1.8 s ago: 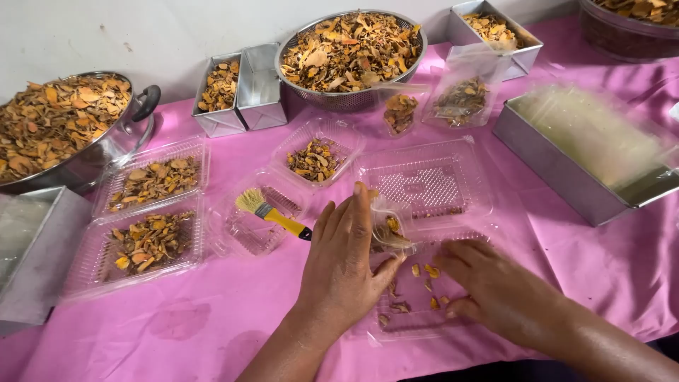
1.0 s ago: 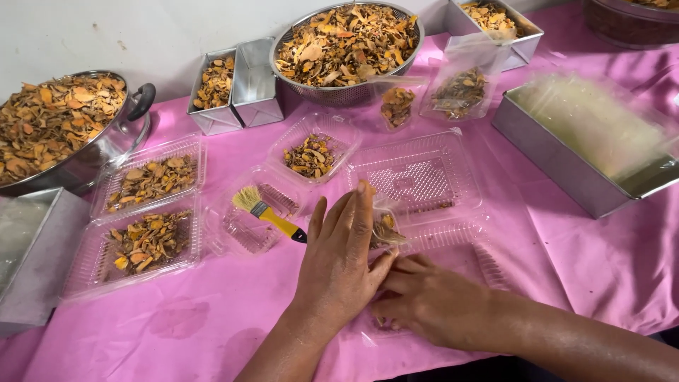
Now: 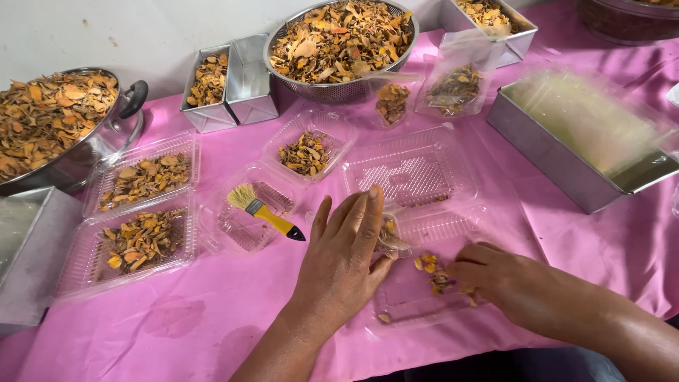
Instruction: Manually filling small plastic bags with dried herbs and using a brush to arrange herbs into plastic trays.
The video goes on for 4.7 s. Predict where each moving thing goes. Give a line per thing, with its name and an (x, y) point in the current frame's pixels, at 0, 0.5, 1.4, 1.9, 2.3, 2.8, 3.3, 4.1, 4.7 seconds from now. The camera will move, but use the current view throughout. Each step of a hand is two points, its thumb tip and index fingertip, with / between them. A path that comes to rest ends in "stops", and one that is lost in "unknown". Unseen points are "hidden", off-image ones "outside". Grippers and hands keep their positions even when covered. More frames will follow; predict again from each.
handful of dried herb pieces: (440, 276) (436, 291) (401, 232) hidden hidden hidden hidden hidden hidden
left hand: (393, 254)/(375, 192) (395, 258)/(381, 195) (408, 263)/(368, 188) (413, 262)/(342, 186) (409, 257)/(349, 189) (409, 260)/(356, 190) (414, 265)/(331, 182) (413, 262)/(334, 182) (413, 263)/(342, 187)
right hand: (494, 289)/(445, 288) (454, 287)/(429, 295) (415, 227)/(407, 221) (495, 278)/(473, 256) (489, 292)/(470, 304) (461, 217)/(461, 199) (453, 219)/(432, 220) (402, 301)/(402, 279) (428, 286)/(403, 281)

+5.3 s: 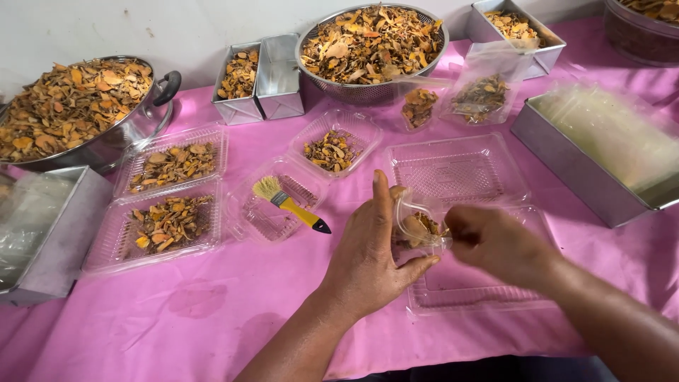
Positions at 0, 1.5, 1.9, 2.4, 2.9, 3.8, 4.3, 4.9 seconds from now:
small zip bag of dried herbs: (419, 226) (402, 223) (423, 234) (407, 253) (400, 251) (384, 220) (386, 227) (397, 246)
left hand: (439, 256)/(379, 181) (435, 254)/(332, 166) (408, 228)/(362, 157) (405, 223)/(414, 213) (398, 224)/(406, 215) (360, 199)/(359, 185) (364, 197)/(368, 187) (394, 215)/(399, 214)
right hand: (458, 247)/(451, 247) (430, 254)/(418, 206) (446, 214)/(427, 195) (443, 236)/(416, 267) (441, 250)/(418, 273) (425, 270)/(425, 272) (419, 188)/(402, 178) (434, 243)/(435, 265)

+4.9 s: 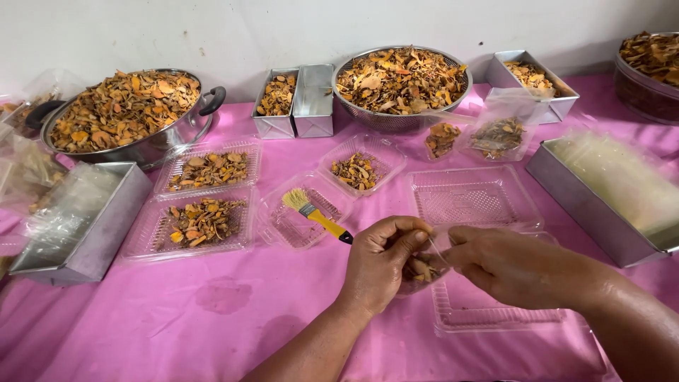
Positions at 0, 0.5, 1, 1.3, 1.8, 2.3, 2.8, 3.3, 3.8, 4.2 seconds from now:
small zip bag of dried herbs: (424, 263) (427, 255) (435, 245) (438, 248) (432, 250) (440, 244) (440, 233) (466, 193) (418, 160) (409, 156)
left hand: (424, 234)/(430, 233) (420, 228)/(417, 212) (423, 233)/(424, 232) (427, 236)/(427, 226) (424, 237)/(431, 229) (424, 238)/(421, 232) (409, 222)/(411, 219) (418, 230)/(416, 217) (393, 214)/(390, 208) (380, 209)/(376, 202)
right hand: (459, 264)/(458, 285) (452, 236)/(454, 235) (445, 236)/(437, 233) (445, 233)/(445, 230) (437, 234)/(440, 237) (467, 225)/(468, 228) (474, 206)/(473, 203) (517, 182)/(522, 180) (508, 185)/(508, 169) (539, 253)/(521, 225)

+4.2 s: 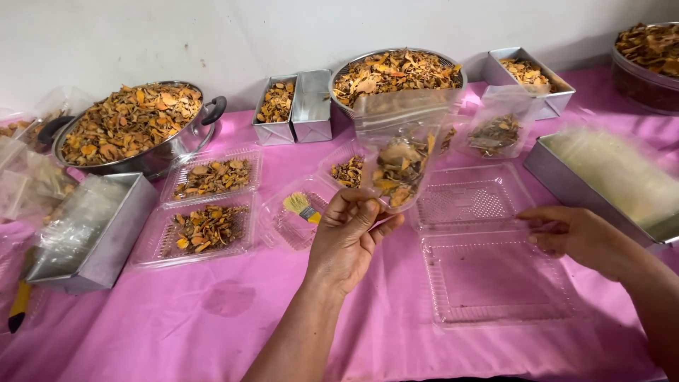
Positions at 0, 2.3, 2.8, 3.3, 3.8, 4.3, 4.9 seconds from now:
small zip bag of dried herbs: (401, 154) hidden hidden (201, 323) (258, 291) (361, 267) (476, 144)
large clear clamshell tray: (483, 236) (228, 199) stops
yellow-handled brush: (311, 214) (313, 215) (384, 240) (481, 226) (455, 278) (539, 203) (507, 90)
small clear clamshell tray with herbs: (326, 191) (333, 192) (370, 221) (437, 254) (423, 257) (430, 274) (430, 274)
right hand: (537, 245)/(518, 218) (323, 222)/(315, 211) (426, 240)/(402, 240) (515, 239)/(490, 225) (467, 286)/(462, 280) (503, 247)/(480, 216) (498, 129)/(503, 124)

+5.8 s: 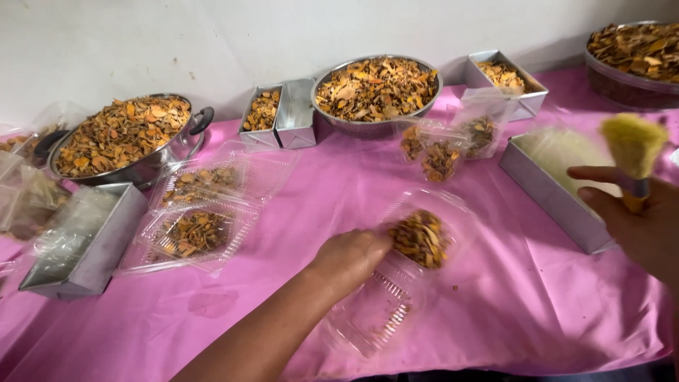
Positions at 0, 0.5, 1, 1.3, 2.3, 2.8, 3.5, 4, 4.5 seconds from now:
yellow-handled brush: (635, 175) (494, 378) (450, 243) (432, 214) (373, 215) (414, 233) (434, 196) (426, 209) (437, 256)
small clear clamshell tray with herbs: (398, 265) (387, 298) (398, 252) (382, 232) (379, 267) (363, 275) (374, 264) (370, 269) (370, 269)
left hand: (381, 252)/(385, 249) (322, 292)/(344, 269) (364, 342)/(375, 339) (351, 291)/(354, 259) (374, 350)/(407, 310) (384, 286)/(386, 288) (388, 251)/(397, 253) (388, 239)/(388, 216) (382, 236)/(381, 211)
right hand: (583, 188)/(571, 172) (496, 378)/(467, 330) (477, 233)/(445, 233) (465, 203)/(424, 207) (377, 226)/(367, 231) (419, 240)/(408, 225) (434, 208)/(425, 194) (445, 227)/(423, 207) (460, 250)/(422, 242)

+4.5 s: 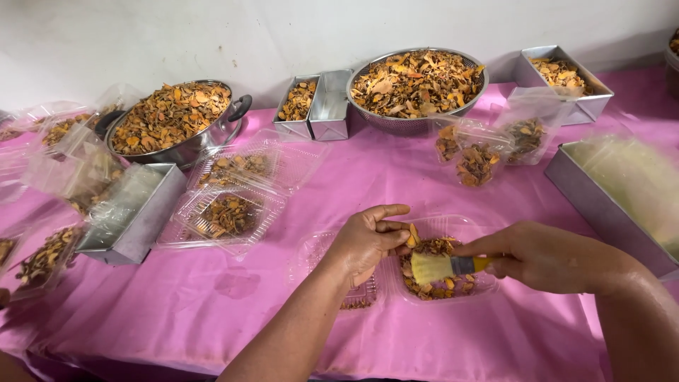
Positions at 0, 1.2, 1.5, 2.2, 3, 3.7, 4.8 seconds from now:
yellow-handled brush: (465, 265) (489, 205) (505, 199) (491, 209) (500, 195) (508, 190) (510, 204)
pinch of dried herb pieces: (410, 238) (341, 278) (341, 278) (341, 278) (341, 278) (341, 278) hidden
left hand: (407, 238)/(409, 211) (406, 290)/(411, 297) (409, 280)/(421, 289) (406, 245)/(408, 215) (369, 260)/(379, 258) (433, 282)/(433, 284) (425, 245)/(431, 248)
right hand: (490, 262)/(449, 248) (502, 203)/(475, 200) (523, 194)/(490, 188) (476, 219)/(466, 214) (485, 197)/(475, 198) (492, 192)/(486, 193) (497, 206)/(483, 205)

